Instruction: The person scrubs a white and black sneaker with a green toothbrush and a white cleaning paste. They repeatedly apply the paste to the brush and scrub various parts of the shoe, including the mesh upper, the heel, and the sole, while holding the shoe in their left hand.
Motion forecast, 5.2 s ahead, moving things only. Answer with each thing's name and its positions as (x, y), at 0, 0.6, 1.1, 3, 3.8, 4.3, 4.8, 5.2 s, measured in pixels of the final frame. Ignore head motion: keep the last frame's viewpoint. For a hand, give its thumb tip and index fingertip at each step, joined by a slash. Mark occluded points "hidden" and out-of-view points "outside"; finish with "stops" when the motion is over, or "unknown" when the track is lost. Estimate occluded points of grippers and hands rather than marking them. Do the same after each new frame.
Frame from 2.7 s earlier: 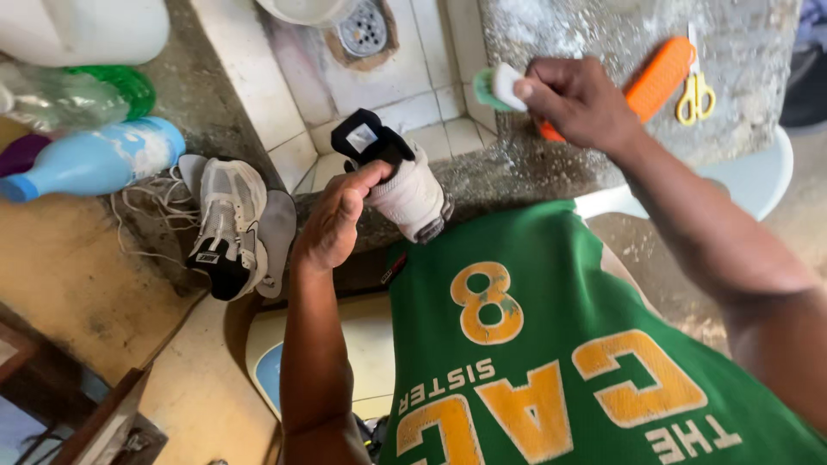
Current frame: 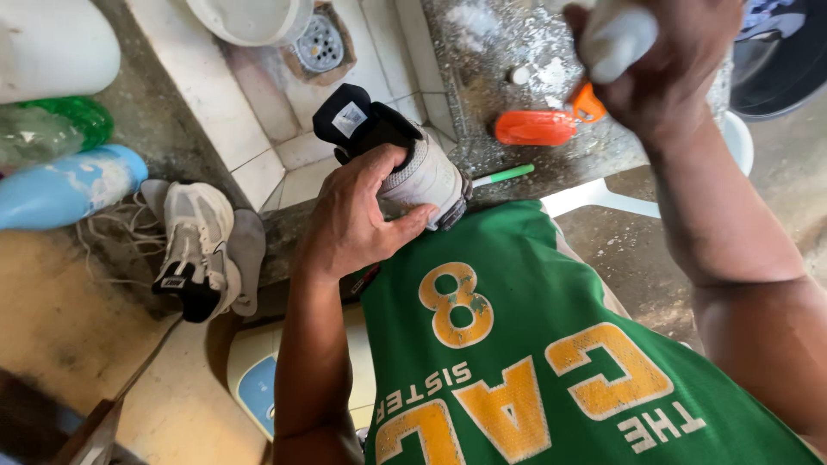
white and black sneaker: (403, 165) (417, 140) (443, 152) (333, 254) (369, 209) (372, 207) (361, 213) (367, 206)
green and white brush: (491, 178) (491, 178) (491, 178) hidden (409, 147) (451, 204) (404, 156) (413, 148)
small white squeeze bottle: (618, 39) (572, 127) (612, 117) outside stops
left hand: (430, 211)/(409, 159) (473, 198)/(452, 137) (473, 203)/(450, 145) (377, 269)/(343, 230) (434, 195)/(423, 181) (427, 185)/(410, 164) (421, 187)/(406, 174) (425, 182)/(408, 167)
right hand: (595, 45)/outside (524, 183)/(471, 187) (545, 143)/(574, 60) unknown

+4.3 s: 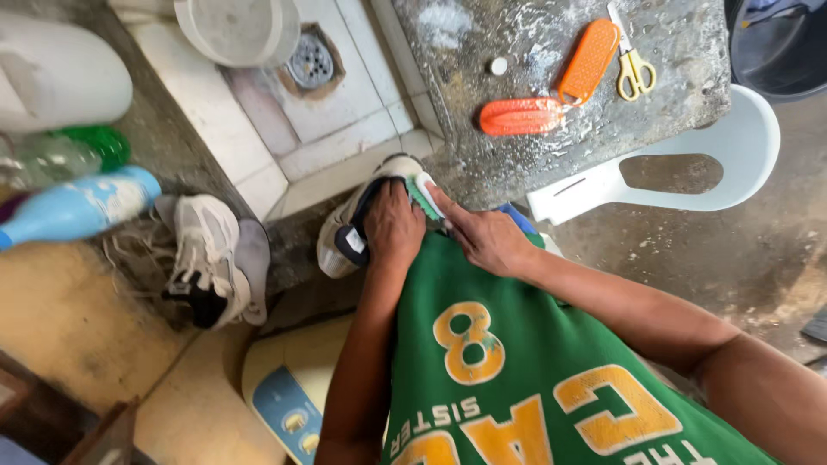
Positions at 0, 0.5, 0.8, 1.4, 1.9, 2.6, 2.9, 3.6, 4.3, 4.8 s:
white and black sneaker: (364, 217) (355, 223) (361, 216) (365, 211) (363, 212) (365, 213) (371, 203) (345, 220) (343, 234) (341, 236)
green and white brush: (437, 211) (395, 165) (404, 156) (436, 194) (446, 216) (443, 201) (404, 87) (418, 195) (416, 214) (412, 206)
left hand: (418, 193)/(400, 173) (413, 195)/(398, 183) (418, 190)/(400, 176) (419, 189)/(403, 166) (418, 185)/(403, 168) (424, 187)/(404, 164) (425, 202)/(404, 189) (418, 262)/(383, 218) (421, 263)/(384, 218) (421, 261)/(382, 210)
right hand: (432, 196)/(418, 149) (421, 198)/(410, 147) (424, 191)/(418, 140) (431, 195)/(425, 148) (443, 218)/(432, 174) (441, 207)/(428, 160) (413, 117)/(406, 60) (395, 245)/(417, 197) (397, 252)/(402, 198) (393, 248)/(394, 193)

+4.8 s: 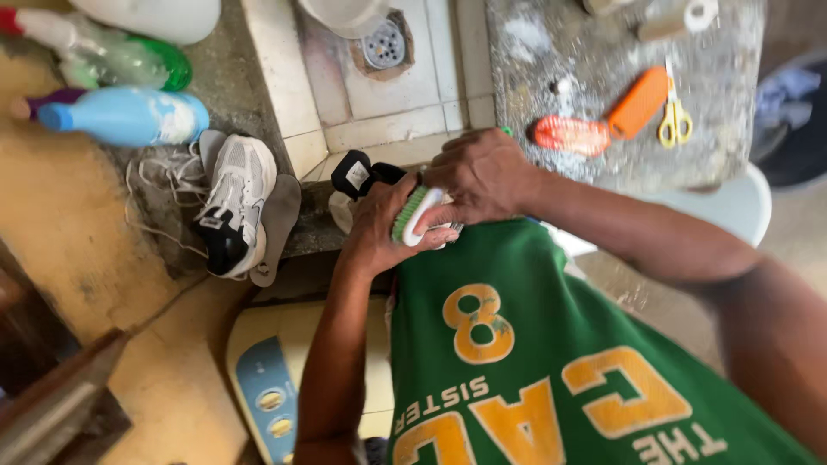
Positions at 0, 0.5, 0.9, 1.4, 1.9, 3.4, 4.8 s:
white and black sneaker: (381, 198) (379, 195) (400, 187) (372, 177) (367, 136) (400, 147) (399, 155)
green and white brush: (439, 196) (439, 194) (481, 116) outside (403, 154) (495, 155) (462, 128)
left hand: (454, 240)/(426, 184) (446, 240)/(421, 180) (440, 229)/(409, 164) (414, 206)/(380, 161) (424, 183)/(396, 153) (403, 160)/(388, 144) (363, 122)/(392, 137)
right hand: (432, 220)/(440, 172) (434, 217)/(450, 176) (461, 139)/(478, 104) outside (400, 145)/(422, 130) (493, 150)/(498, 164) (445, 145)/(477, 137)

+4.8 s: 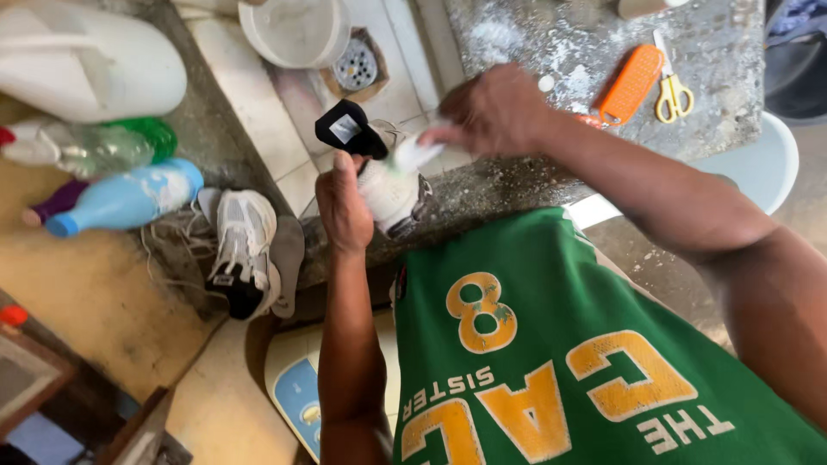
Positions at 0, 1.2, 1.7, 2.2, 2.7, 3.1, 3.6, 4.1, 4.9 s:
white and black sneaker: (381, 178) (363, 201) (362, 206) (354, 203) (362, 218) (365, 225) (335, 194) (378, 171) (400, 152)
green and white brush: (437, 139) (377, 227) (439, 154) (439, 118) (432, 167) (445, 167) (487, 206) stops
small white squeeze bottle: (646, 5) (646, 5) (646, 5) (646, 5) (646, 5) (646, 5) (646, 5) outside hidden
left hand: (336, 159)/(372, 158) (282, 235)/(310, 217) (298, 228)/(319, 212) (312, 243)/(313, 220) (406, 248)/(364, 229) (409, 249)/(370, 214) (338, 242)/(327, 186) (351, 202)/(354, 157) (464, 202)/(419, 147)
right hand: (421, 164)/(455, 144) (382, 227)/(394, 206) (432, 154)/(443, 151) (433, 111)/(454, 126) (448, 177)/(441, 167) (450, 160)/(471, 148) (522, 131)/(551, 108) outside (465, 166)/(429, 196)

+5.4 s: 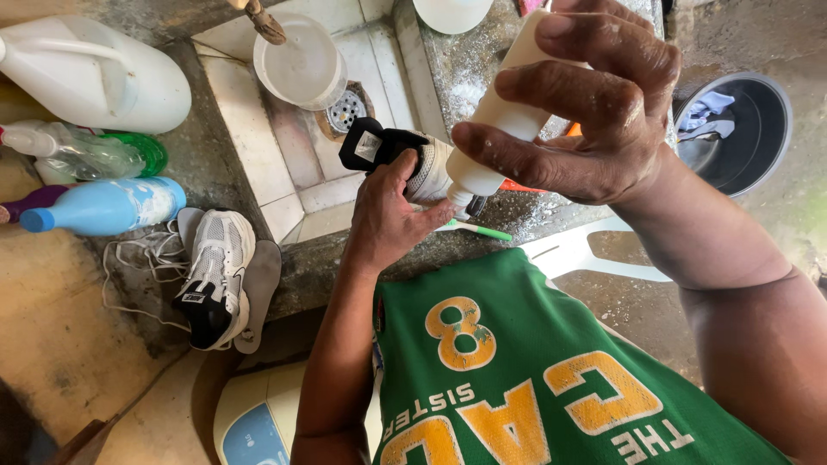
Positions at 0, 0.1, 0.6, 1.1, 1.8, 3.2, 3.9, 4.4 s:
white and black sneaker: (411, 163) (414, 165) (402, 202) (316, 239) (302, 224) (378, 211) (384, 205) (388, 203)
green and white brush: (468, 227) (468, 227) (468, 227) (468, 227) (415, 190) (420, 153) (434, 144) (435, 132)
small white squeeze bottle: (507, 114) (508, 114) (519, 109) (585, 77) (577, 60) stops
left hand: (458, 202)/(430, 168) (459, 204)/(431, 169) (427, 229)/(405, 197) (305, 272)/(305, 229) (326, 234)/(298, 217) (422, 242)/(409, 200) (425, 232)/(404, 188) (430, 229)/(406, 183)
right hand: (485, 140)/(457, 135) (484, 138)/(455, 137) (505, 126)/(535, 77) (569, 84)/(590, 63) (433, 206)/(420, 179) (404, 189)/(430, 171) (411, 184)/(436, 157) (419, 169)/(451, 143)

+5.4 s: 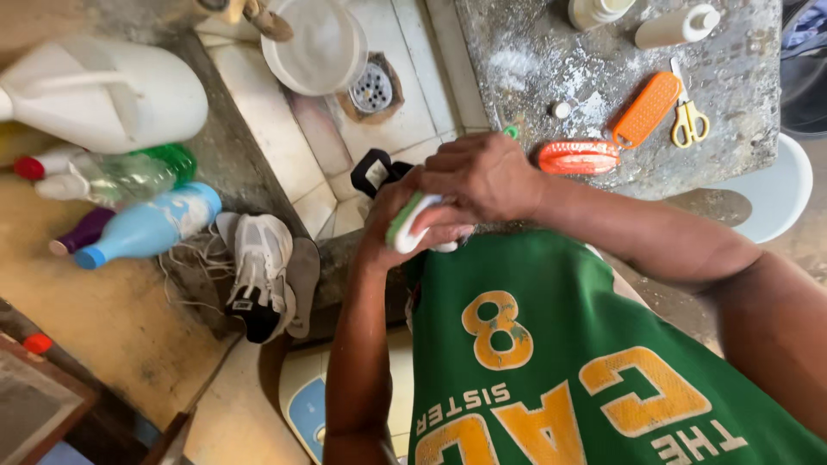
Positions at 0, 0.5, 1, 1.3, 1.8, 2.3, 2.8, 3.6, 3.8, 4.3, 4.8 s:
white and black sneaker: (401, 196) (395, 204) (411, 202) (408, 213) (407, 219) (404, 214) (406, 215) (404, 211) stops
green and white brush: (437, 201) (439, 203) (485, 157) (490, 159) (490, 156) (463, 193) (457, 174) (459, 179) (467, 164) (460, 165) (460, 166)
left hand: (464, 236)/(446, 188) (465, 238)/(444, 195) (424, 197)/(406, 194) (393, 190)/(393, 211) (415, 242)/(404, 217) (449, 253)/(423, 218) (450, 245)/(429, 208) (453, 245)/(430, 198) (454, 246)/(427, 203) (454, 247)/(431, 205) (457, 238)/(434, 193)
right hand: (428, 225)/(443, 189) (435, 221)/(444, 186) (483, 153)/(492, 169) (487, 160)/(491, 163) (487, 155)/(483, 148) (438, 223)/(467, 188) (442, 199)/(460, 160) (445, 211)/(456, 167) (448, 191)/(468, 147) (443, 193)/(462, 152) (446, 197)/(459, 154)

